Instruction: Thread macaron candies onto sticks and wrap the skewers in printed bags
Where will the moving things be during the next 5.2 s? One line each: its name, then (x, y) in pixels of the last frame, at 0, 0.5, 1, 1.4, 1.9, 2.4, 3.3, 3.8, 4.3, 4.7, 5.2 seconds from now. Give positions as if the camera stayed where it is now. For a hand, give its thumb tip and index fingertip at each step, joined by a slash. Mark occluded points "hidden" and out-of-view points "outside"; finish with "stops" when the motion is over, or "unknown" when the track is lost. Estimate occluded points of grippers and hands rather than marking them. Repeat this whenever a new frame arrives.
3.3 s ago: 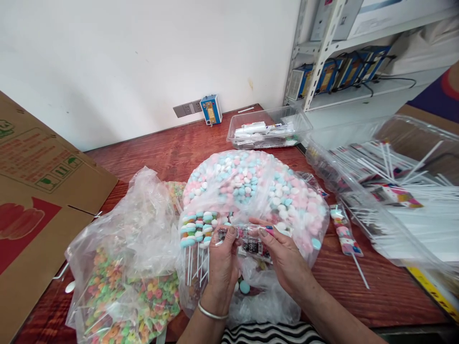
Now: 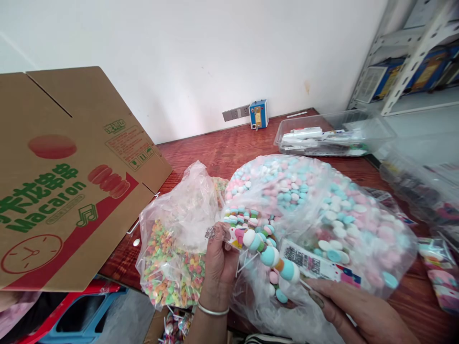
clear printed wrapper bag: (224, 235) (236, 237) (245, 226) (254, 223) (261, 227) (259, 224) (264, 227) (266, 224) (262, 222) (267, 223) (273, 220)
macaron candy skewer: hidden (285, 265) (284, 256) (279, 253) (288, 256) (280, 252) (283, 248) (292, 248) (288, 246) (290, 248) (293, 244)
left hand: (220, 223)/(224, 235) (230, 225)/(230, 235) (247, 219)/(247, 219) (251, 211)/(254, 212) (264, 214)/(265, 217) (262, 216)/(269, 220) (271, 216)/(276, 228) (274, 216)/(281, 227) (276, 218)/(274, 216) (276, 216)/(280, 222) (283, 222)/(292, 230)

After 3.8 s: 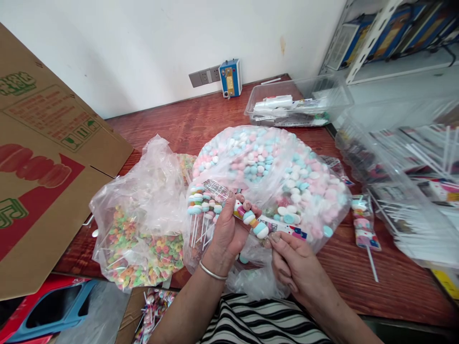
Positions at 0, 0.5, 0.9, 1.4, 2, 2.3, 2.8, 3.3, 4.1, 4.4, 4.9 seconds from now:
clear printed wrapper bag: (227, 199) (224, 198) (228, 198) (234, 194) (233, 197) (234, 200) (238, 203) (235, 210) (228, 213) (224, 214) (218, 215)
macaron candy skewer: (250, 219) (248, 217) (249, 219) (252, 215) (248, 214) (247, 213) (248, 212) (242, 217) (238, 223) (234, 224) (228, 224)
left hand: (234, 190)/(241, 200) (237, 192)/(236, 190) (238, 190)/(241, 195) (243, 195)/(252, 202) (234, 186)/(242, 193) (240, 187)/(244, 189) (241, 192)/(247, 193) (233, 198)/(243, 200) (223, 196)/(229, 199) (213, 194)/(220, 198) (211, 196)/(216, 197)
right hand: (270, 233)/(267, 248) (266, 234)/(262, 245) (265, 240)/(266, 251) (266, 229)/(264, 243) (269, 240)/(262, 234) (267, 237)/(260, 238) (268, 238)/(263, 242) (264, 244)/(258, 249) (264, 247)/(265, 261) (261, 253)/(258, 262) (255, 250)/(255, 265)

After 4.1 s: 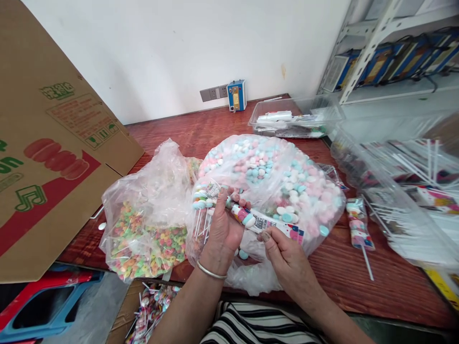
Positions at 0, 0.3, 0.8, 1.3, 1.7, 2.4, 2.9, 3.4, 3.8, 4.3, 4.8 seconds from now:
clear printed wrapper bag: (231, 204) (227, 205) (222, 205) (214, 209) (230, 201) (227, 209) (241, 205) (254, 200) (233, 207) (226, 209) (238, 192)
macaron candy skewer: (240, 212) (236, 214) (230, 214) (224, 216) (238, 210) (234, 215) (248, 215) (258, 206) (241, 216) (232, 216) (242, 199)
left hand: (227, 187)/(232, 191) (218, 187)/(224, 190) (216, 189)/(220, 189) (212, 193)/(220, 197) (241, 206)/(245, 203) (222, 196)/(227, 198) (243, 200)/(248, 198) (260, 215)/(251, 208) (231, 192)/(233, 189) (222, 193)/(228, 197) (243, 208)/(239, 206)
right hand: (262, 234)/(263, 249) (260, 240)/(257, 250) (254, 237)/(253, 252) (248, 238)/(245, 245) (256, 233)/(253, 245) (255, 236)/(255, 251) (261, 228)/(259, 239) (268, 223)/(264, 229) (257, 233)/(251, 238) (256, 239)/(247, 237) (260, 230)/(255, 225)

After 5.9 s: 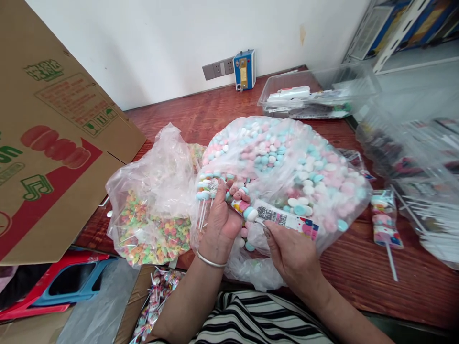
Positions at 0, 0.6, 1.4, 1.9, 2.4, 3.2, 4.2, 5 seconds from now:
clear printed wrapper bag: (233, 199) (233, 195) (242, 194) (238, 190) (249, 191) (252, 193) (249, 185) (256, 186)
macaron candy skewer: (241, 206) (243, 203) (250, 203) (247, 199) (254, 197) (258, 199) (256, 192) (262, 195)
left hand: (223, 178)/(229, 181) (229, 176)/(236, 181) (240, 172)/(248, 181) (238, 171)/(242, 170) (250, 170)/(256, 177) (245, 170)/(258, 177) (243, 163)/(252, 167) (258, 162)/(262, 170)
right hand: (269, 234)/(262, 223) (266, 223)/(261, 233) (269, 226)/(260, 217) (269, 220)/(263, 232) (273, 221)/(268, 227) (273, 218)/(270, 230) (275, 214)/(271, 221) (277, 216)/(270, 214)

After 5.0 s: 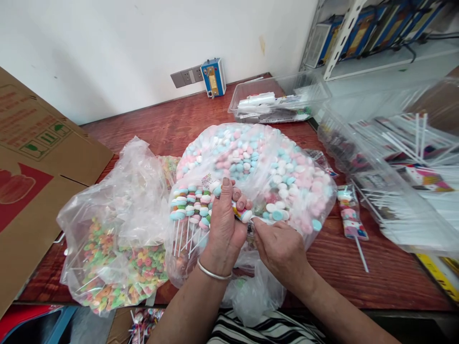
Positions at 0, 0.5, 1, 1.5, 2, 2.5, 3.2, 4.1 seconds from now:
clear printed wrapper bag: (229, 202) (223, 202) (223, 197) (221, 186) (224, 189) (220, 190) (222, 194) (241, 179)
macaron candy skewer: (237, 209) (231, 213) (231, 204) (229, 194) (231, 195) (230, 201) (229, 202) (245, 187)
left hand: (228, 176)/(233, 183) (209, 171)/(216, 178) (221, 169)/(225, 178) (222, 167)/(229, 180) (215, 163)/(222, 171) (219, 166)/(221, 172) (209, 164)/(215, 169) (245, 203)/(244, 193)
right hand: (254, 229)/(248, 227) (253, 233)/(245, 244) (249, 222)/(242, 235) (248, 218)/(251, 230) (250, 215)/(250, 225) (254, 220)/(250, 234) (251, 225)/(255, 241) (258, 217)/(253, 229)

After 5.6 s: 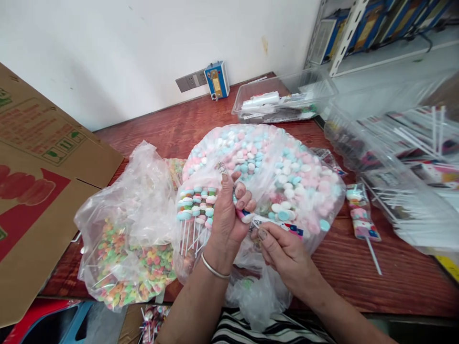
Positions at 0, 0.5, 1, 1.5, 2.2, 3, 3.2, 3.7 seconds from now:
clear printed wrapper bag: (235, 199) (232, 201) (233, 203) (233, 199) (241, 198) (250, 188) stops
macaron candy skewer: (239, 206) (235, 205) (235, 206) (234, 201) (242, 200) (250, 190) stops
left hand: (228, 173)/(239, 175) (227, 171)/(229, 173) (227, 172)/(229, 173) (218, 172)/(228, 172) (248, 184)/(249, 189) (258, 201)/(248, 187) (259, 198)/(249, 187) (256, 199)/(243, 187)
right hand: (259, 231)/(257, 245) (260, 231)/(262, 245) (259, 227)/(257, 243) (262, 230)/(259, 243) (261, 224)/(257, 216) (259, 207)/(257, 214) (261, 205)/(259, 205) (259, 202)/(260, 211)

